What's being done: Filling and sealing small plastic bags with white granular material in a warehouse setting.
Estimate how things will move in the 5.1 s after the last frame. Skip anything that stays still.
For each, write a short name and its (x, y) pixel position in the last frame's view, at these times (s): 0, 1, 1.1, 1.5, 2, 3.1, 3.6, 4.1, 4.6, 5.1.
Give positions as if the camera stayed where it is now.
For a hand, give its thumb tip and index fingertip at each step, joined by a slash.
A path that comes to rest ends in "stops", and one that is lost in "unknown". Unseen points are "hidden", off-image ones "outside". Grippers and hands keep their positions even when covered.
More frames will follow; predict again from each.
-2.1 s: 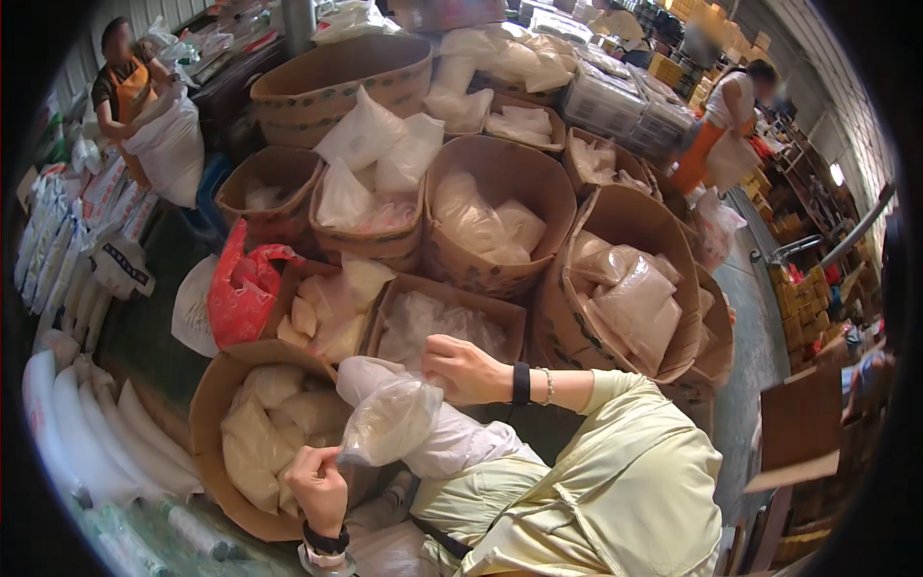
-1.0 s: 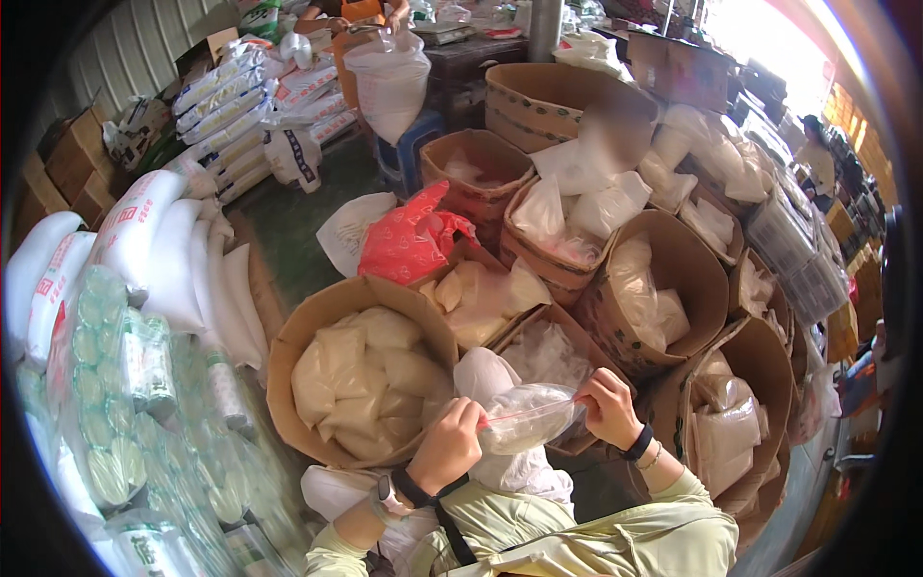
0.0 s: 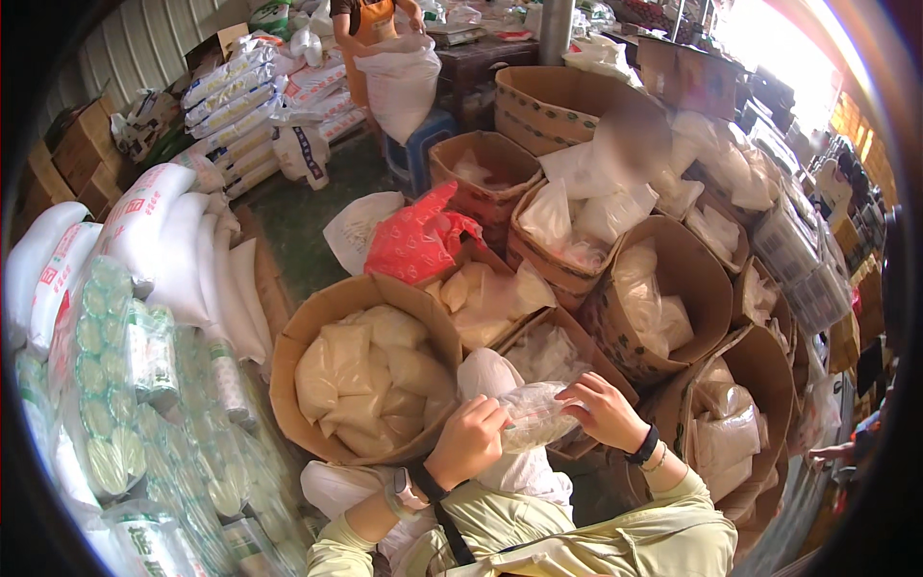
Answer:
filled zip bag of white grains: (534, 415) (536, 427) (531, 427) (529, 425) (541, 414) (521, 415) (629, 403) (771, 361) (729, 357) hidden
left hand: (495, 428)/(502, 426) (500, 418)/(498, 418) (492, 418)/(489, 418) (458, 426)/(459, 427) (457, 420)/(463, 419) (447, 402)/(445, 412) (576, 386)/(568, 388) (464, 374)/(464, 381) (406, 415)/(401, 418) (365, 457)/(367, 463)
right hand: (570, 406)/(569, 405) (520, 424)/(519, 414) (519, 423)/(518, 414) (550, 422)/(550, 408) (600, 410)/(595, 400) (537, 418)/(541, 401) (625, 405)/(627, 397) (768, 376)/(767, 366) (584, 370)/(588, 378) (548, 414)/(561, 407)

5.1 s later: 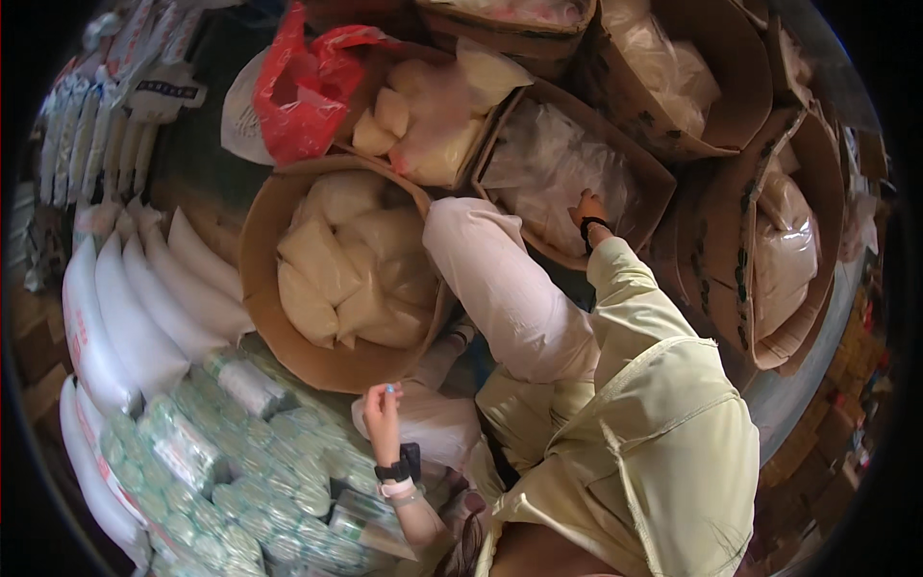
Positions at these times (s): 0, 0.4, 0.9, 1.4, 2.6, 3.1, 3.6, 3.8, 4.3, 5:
clear zip bag with red strip: hidden hidden (463, 240) (451, 365) (384, 395) (345, 400) (454, 280) (445, 279) (426, 247) (472, 259)
labelled packet of white grains: hidden hidden hidden hidden (400, 210) (340, 312) (555, 378) (567, 331) (544, 360) (561, 354)
left hand: (388, 388)/(393, 388) (393, 367)/(399, 368) (502, 361)/(480, 332) (444, 405)/(450, 392) (383, 423)/(391, 423) (347, 429)/(348, 428) (496, 326)/(490, 320) (500, 300)/(492, 297) (433, 299)/(423, 302) (546, 320)/(539, 318)
right hand: (570, 209)/(583, 196) (561, 209)/(567, 210) (486, 362)/(478, 354) (450, 388)/(451, 382) (408, 224)/(412, 222) (384, 300)/(402, 316) (581, 299)/(580, 333) (601, 255)/(589, 281) (567, 325)/(565, 261) (547, 287)/(528, 236)

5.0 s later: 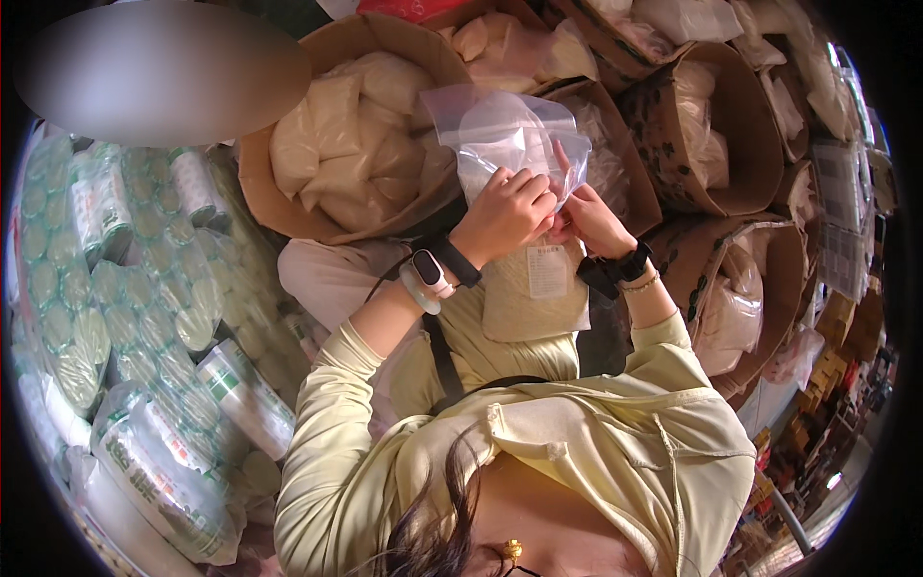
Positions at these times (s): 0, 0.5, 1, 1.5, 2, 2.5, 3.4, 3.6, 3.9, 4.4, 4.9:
clear zip bag with red strip: (508, 137) (522, 146) (519, 146) (521, 158) (518, 159) (521, 169) (521, 167) (512, 167) (510, 153) (523, 153) (516, 159)
labelled packet of white grains: (534, 267) (531, 265) (534, 265) (533, 262) (534, 261) (538, 262) (530, 263) (528, 261) (529, 251) (540, 227) (532, 234)
left hand: (545, 215)/(542, 206) (538, 219)/(550, 204) (516, 196)/(528, 172) (475, 194)/(470, 163) (476, 195)/(476, 175) (485, 225)/(486, 200) (481, 225)/(499, 201) (498, 221)/(510, 205) (573, 205)/(574, 194) (594, 236)/(590, 232) (591, 232)/(592, 221)
right hand: (553, 194)/(552, 154) (577, 185)/(577, 163) (590, 178)/(598, 159) (596, 203)/(589, 178) (580, 200)/(572, 189) (595, 226)/(587, 205) (572, 231)/(563, 209) (572, 234)/(575, 204) (595, 236)/(582, 219) (586, 252)/(583, 239) (585, 225)/(592, 215)

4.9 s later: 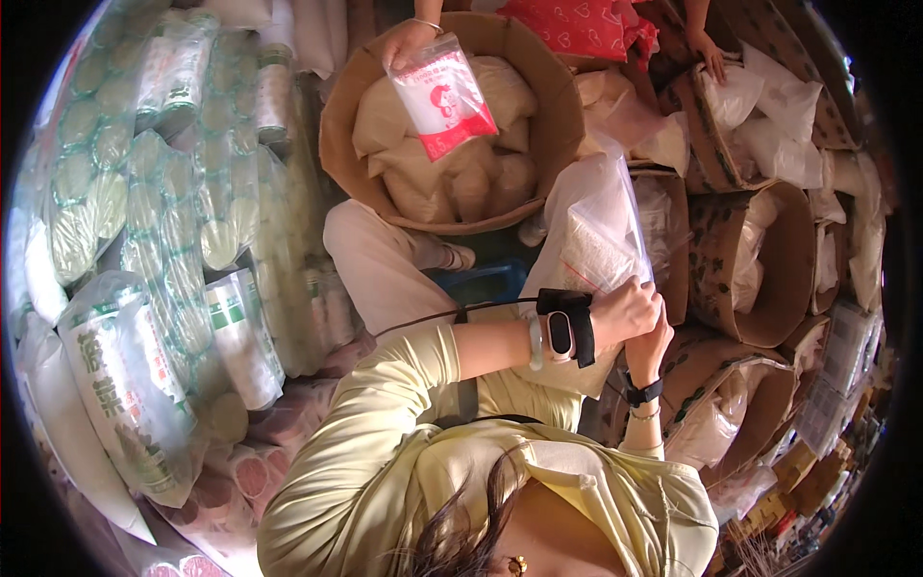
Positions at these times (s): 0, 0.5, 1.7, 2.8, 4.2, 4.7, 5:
clear zip bag with red strip: (598, 224) (599, 221) (570, 218) (588, 249) (606, 279) (571, 288) (585, 298)
labelled packet of white grains: (584, 296) (575, 297) (547, 305) (555, 305) (555, 369) (539, 373) (563, 371)
left hand: (636, 316)/(640, 306) (620, 304)/(634, 292) (544, 261)/(546, 241) (507, 256)/(516, 238) (534, 306)/(540, 317) (500, 343)/(502, 344) (504, 351)/(519, 343)
right hand: (632, 307)/(641, 301) (628, 293)/(640, 278) (594, 281)/(588, 264) (594, 323)/(610, 311) (591, 361)/(582, 345) (570, 380)/(570, 365) (615, 374)/(612, 373)

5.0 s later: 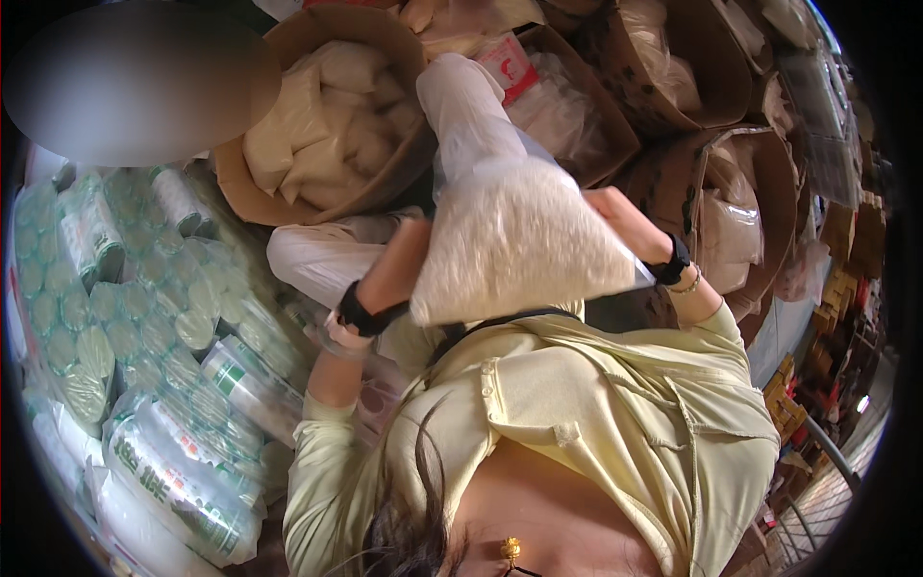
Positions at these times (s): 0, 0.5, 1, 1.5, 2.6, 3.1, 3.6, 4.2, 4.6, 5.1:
clear zip bag with red strip: (490, 166) (494, 166) (480, 143) (465, 122) (485, 124) (514, 181) (522, 134) (498, 108) (497, 146) (505, 143)
labelled packet of white grains: (519, 242) (537, 233) (519, 229) (508, 189) (515, 179) (517, 144) (520, 137) (497, 114) (496, 147) (501, 144)
left hand: (453, 259)/(464, 244) (493, 251)/(487, 243) (464, 227)/(460, 218) (464, 203)/(461, 208) (470, 176)/(470, 184) (418, 166)/(421, 209) (442, 137)/(429, 186) (422, 110)/(411, 126) (398, 148)/(417, 141) (414, 153)/(414, 149)
right hand: (570, 215)/(569, 217) (573, 232)/(568, 221) (566, 202)/(561, 189) (539, 147)/(545, 142) (558, 161)/(545, 160) (615, 134)/(603, 145) (618, 115)/(630, 150) (570, 66)/(577, 75) (602, 122)/(575, 116) (607, 134)/(594, 119)

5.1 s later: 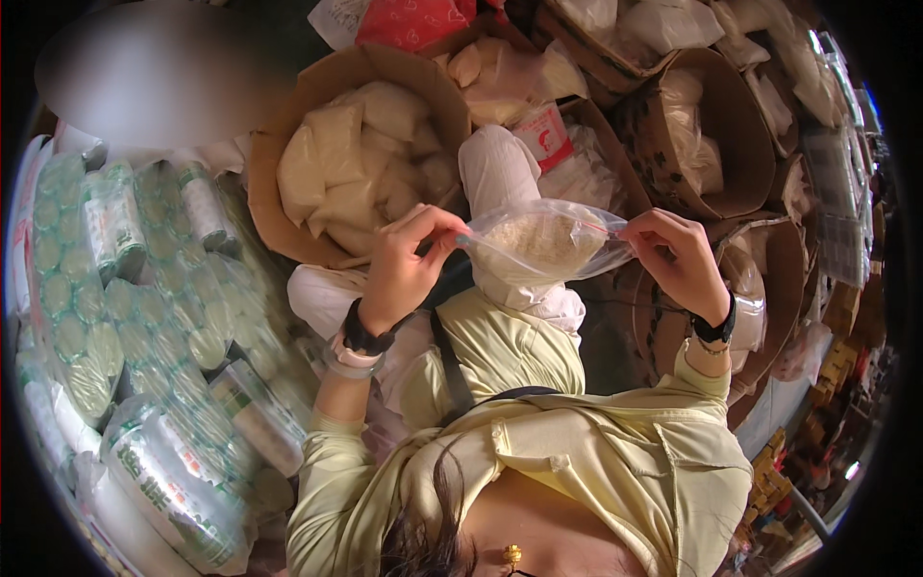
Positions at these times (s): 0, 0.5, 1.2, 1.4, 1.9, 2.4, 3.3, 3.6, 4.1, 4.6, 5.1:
clear zip bag with red strip: (542, 242) (518, 255) (557, 252) (568, 248) (563, 248) (555, 249) (552, 244) (551, 249) (572, 232) (556, 240) (551, 228)
labelled packet of white grains: (538, 242) (518, 251) (560, 256) (572, 249) (569, 248) (557, 250) (556, 246) (555, 250) (572, 236) (555, 249) (551, 237)
left hand: (454, 236)/(455, 233) (439, 237)/(441, 242) (468, 266)/(467, 274) (498, 266)/(493, 268) (504, 260)/(509, 251) (488, 261)/(498, 255) (503, 263)/(509, 247) (511, 266)/(516, 251) (532, 242)/(537, 238) (539, 229)/(535, 224) (528, 219)/(530, 215)
right hand: (637, 243)/(627, 228) (575, 263)/(581, 229) (640, 241)/(645, 242) (639, 239)/(645, 227) (633, 238)/(628, 230) (627, 240)/(626, 234) (621, 237)/(615, 228) (619, 240)/(614, 233) (620, 242)/(616, 215) (569, 227)/(562, 223) (566, 215)/(565, 212)

